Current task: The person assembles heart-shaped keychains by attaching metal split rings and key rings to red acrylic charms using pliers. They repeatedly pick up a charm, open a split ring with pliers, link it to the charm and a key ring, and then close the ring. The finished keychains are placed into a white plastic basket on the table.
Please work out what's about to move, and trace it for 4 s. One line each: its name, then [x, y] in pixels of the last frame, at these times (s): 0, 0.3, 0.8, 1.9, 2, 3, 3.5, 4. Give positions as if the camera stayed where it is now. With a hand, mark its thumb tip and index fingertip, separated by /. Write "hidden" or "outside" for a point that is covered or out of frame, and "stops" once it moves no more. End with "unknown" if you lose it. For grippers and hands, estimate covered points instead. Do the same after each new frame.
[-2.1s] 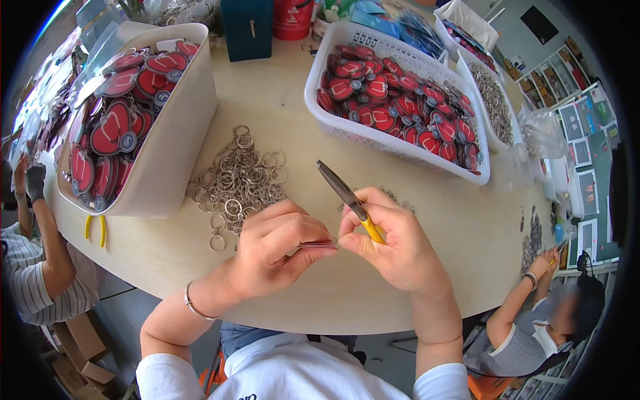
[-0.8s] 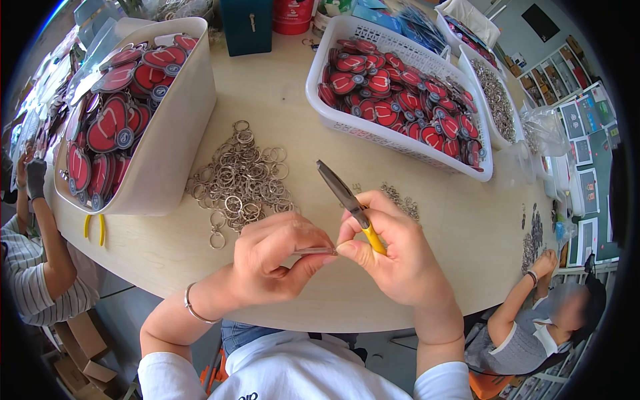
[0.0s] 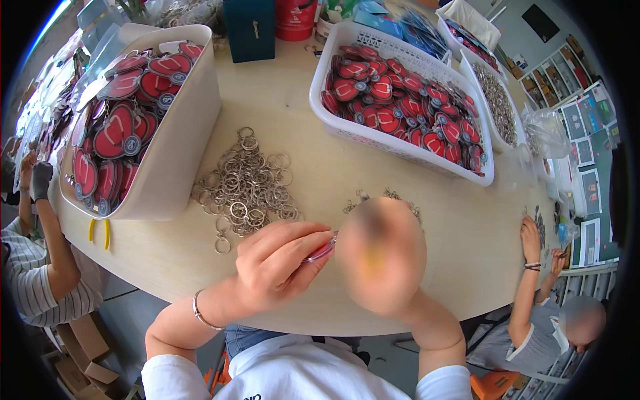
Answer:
yellow-handled pliers: [373, 232] [355, 242] [364, 229] [328, 162] [302, 156] [363, 190] [368, 196] [377, 200]
red heart charm: [319, 252] [322, 255] [308, 242] [308, 261] [312, 261] [307, 250] stops
metal key ring with chain: hidden hidden hidden hidden hidden [331, 227] [335, 235] [342, 240]
small metal split ring: [334, 239] [331, 236] [327, 233] [319, 248] [322, 247] stops
left hand: [326, 250]/[326, 237] [313, 250]/[322, 240] [317, 247]/[317, 232] [300, 260]/[306, 248] [303, 259]/[311, 247] [316, 248]/[316, 244] stops
right hand: [339, 243]/[351, 234] [343, 253]/[354, 246] [331, 239]/[337, 235] [309, 194]/[317, 185] [298, 182]/[306, 174] [332, 228]/[348, 219] [335, 237]/[351, 228] [342, 242]/[358, 235]

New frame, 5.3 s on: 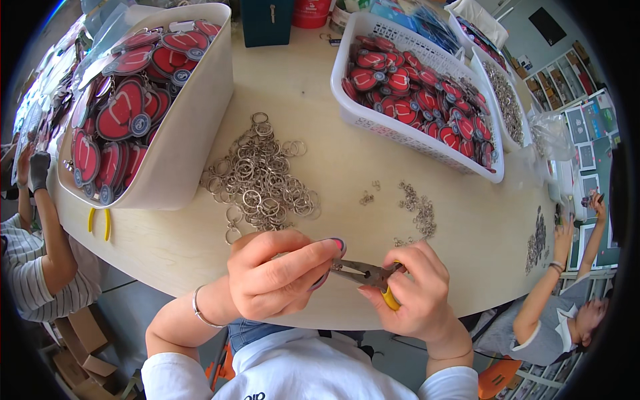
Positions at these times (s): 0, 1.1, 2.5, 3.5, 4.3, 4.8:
yellow-handled pliers: [375, 277] [372, 275] [406, 201] [391, 178] [380, 196] [387, 229]
red heart charm: hidden hidden hidden [339, 209] [343, 228] [350, 237]
left hand: [313, 261]/[324, 257] [307, 260]/[324, 258] [372, 72]/[376, 73] [354, 217]/[351, 208] [356, 234]/[353, 222] [348, 240]/[355, 226]
right hand: [362, 289]/[390, 287] [365, 288]/[388, 288] [394, 218]/[401, 214] [376, 203]/[381, 200] [366, 227]/[370, 222] [372, 240]/[385, 235]

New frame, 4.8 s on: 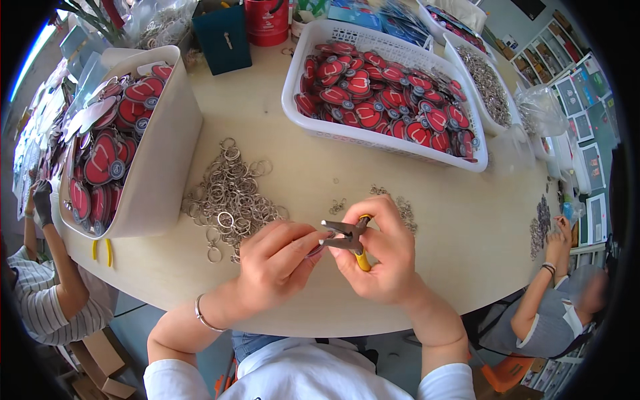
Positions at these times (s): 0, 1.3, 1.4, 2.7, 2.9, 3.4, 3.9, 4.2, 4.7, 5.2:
yellow-handled pliers: [352, 238] [312, 161] [312, 162] [332, 183] [340, 185] [341, 256] [329, 268] [329, 272] [328, 280] [334, 285]
red heart charm: [316, 249] [275, 233] [275, 233] [281, 244] [280, 244] [269, 256] [267, 250] [265, 252] [258, 250] [257, 253]
metal key ring with chain: hidden [290, 193] [290, 196] [300, 222] [306, 226] [279, 245] hidden hidden hidden hidden
small metal split ring: hidden [291, 223] [291, 225] [293, 234] [291, 236] hidden hidden hidden [279, 272] [282, 277]
left hand: [317, 252]/[318, 238] [283, 231]/[283, 223] [282, 231]/[283, 223] [289, 245]/[285, 236] [287, 245]/[283, 236] [261, 254]/[264, 239] [256, 253]/[262, 246] [255, 253]/[261, 251] [243, 264]/[256, 251] [248, 263]/[259, 262]
right hand: [338, 250]/[349, 245] [289, 187]/[299, 182] [290, 191]/[300, 187] [298, 221]/[310, 215] [304, 226]/[317, 218] [318, 279]/[347, 270] [321, 284]/[343, 283] [320, 284]/[340, 285] [318, 290]/[339, 289] [334, 298]/[350, 295]

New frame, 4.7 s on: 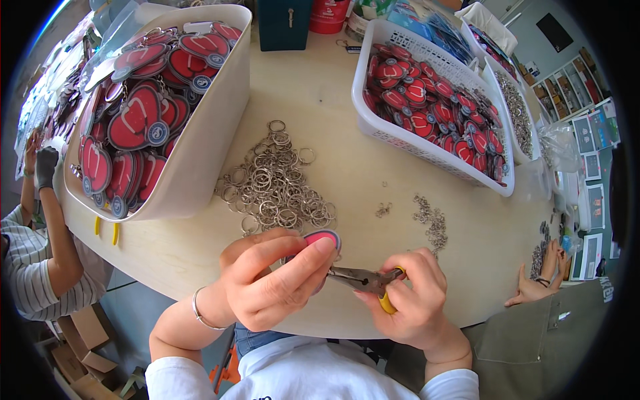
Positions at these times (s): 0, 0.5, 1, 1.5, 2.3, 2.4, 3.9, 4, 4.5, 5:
yellow-handled pliers: [374, 283] [377, 288] [377, 275] [397, 230] [424, 193] [410, 193] [390, 203] [391, 204] [385, 220] [385, 220]
red heart charm: [317, 248] [315, 251] [318, 243] [121, 25] hidden hidden hidden hidden hidden hidden
red heart charm: hidden hidden hidden hidden hidden hidden [347, 228] [348, 230] [351, 244] [352, 242]
small metal split ring: hidden hidden hidden hidden hidden hidden [370, 236] [372, 239] [372, 247] [371, 252]
left hand: [293, 262]/[322, 250] [300, 261]/[322, 262] [309, 248]/[321, 249] [106, 55]/[112, 29] [391, 101]/[389, 101] [393, 94]/[393, 91] [363, 242]/[359, 228] [366, 246]/[361, 232] [358, 253]/[362, 243] [362, 258]/[367, 243]
right hand: [361, 291]/[385, 292] [375, 300]/[394, 299] [368, 288]/[388, 281] [376, 245]/[393, 242] [407, 205]/[411, 203] [398, 206]/[404, 204] [374, 239]/[379, 234] [375, 243]/[381, 237] [378, 253]/[388, 243] [373, 258]/[383, 244]

